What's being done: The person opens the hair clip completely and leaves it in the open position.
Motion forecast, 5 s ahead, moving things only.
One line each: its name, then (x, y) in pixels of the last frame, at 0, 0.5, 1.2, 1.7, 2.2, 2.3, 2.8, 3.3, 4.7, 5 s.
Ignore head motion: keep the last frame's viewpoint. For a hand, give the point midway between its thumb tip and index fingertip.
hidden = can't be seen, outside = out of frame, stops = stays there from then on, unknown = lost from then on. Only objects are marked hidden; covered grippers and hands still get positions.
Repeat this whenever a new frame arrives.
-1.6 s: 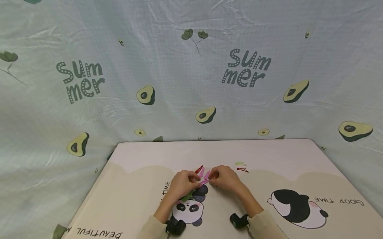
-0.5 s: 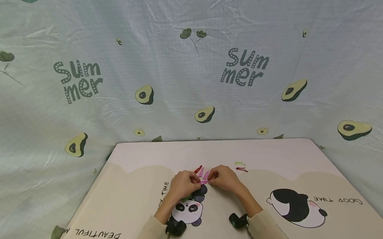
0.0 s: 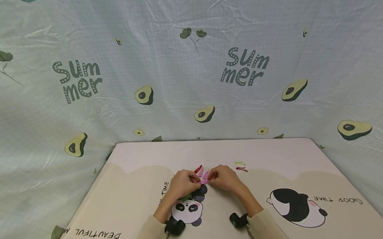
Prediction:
pink snap hair clip: (204, 182) (204, 181) (204, 178) (206, 172) (212, 173) (214, 174) (220, 178) (220, 179) (218, 176) (218, 176)
left hand: (197, 184) (197, 181) (198, 178) (199, 173) (206, 173) (207, 174) (213, 178) (213, 179) (211, 176) (211, 177)
right hand: (207, 182) (207, 180) (206, 177) (208, 173) (215, 175) (217, 176) (222, 180) (222, 181) (221, 177) (221, 177)

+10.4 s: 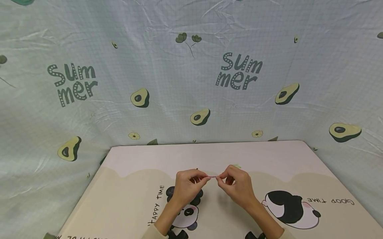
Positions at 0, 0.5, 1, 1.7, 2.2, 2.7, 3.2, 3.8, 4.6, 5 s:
pink snap hair clip: (213, 177) (213, 176) (214, 173) (230, 166) (239, 171) (239, 177) (239, 178) (239, 178) hidden hidden
left hand: (206, 178) (206, 177) (208, 175) (223, 167) (231, 172) (232, 176) (232, 178) (232, 177) (208, 172) (198, 176)
right hand: (217, 179) (216, 180) (217, 176) (234, 169) (242, 176) (242, 180) (243, 181) (242, 179) (226, 171) (211, 173)

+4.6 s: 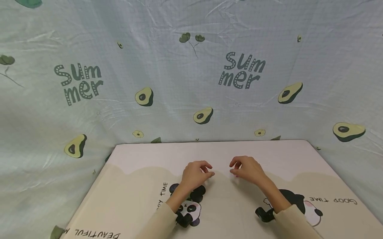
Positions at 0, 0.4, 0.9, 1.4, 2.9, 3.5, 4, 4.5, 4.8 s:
pink snap hair clip: (204, 176) (204, 176) (205, 176) (206, 177) (212, 171) (216, 173) stops
left hand: (210, 171) (200, 174) (200, 178) (199, 178) (205, 173) (208, 175) stops
right hand: (228, 170) (213, 171) (206, 175) (207, 177) (216, 171) (219, 174) (220, 176) stops

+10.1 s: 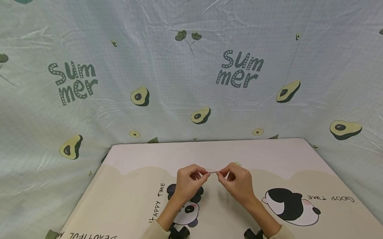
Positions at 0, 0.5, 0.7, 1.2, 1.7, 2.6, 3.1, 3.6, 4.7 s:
pink snap hair clip: (213, 172) (212, 172) (213, 171) (215, 169) (218, 165) (222, 160) (221, 163) (221, 164) hidden
left hand: (206, 174) (206, 174) (206, 173) (207, 172) (211, 166) (215, 160) (213, 163) (213, 165) (199, 160)
right hand: (217, 173) (216, 175) (216, 174) (219, 172) (222, 169) (225, 162) (224, 166) (224, 167) (213, 162)

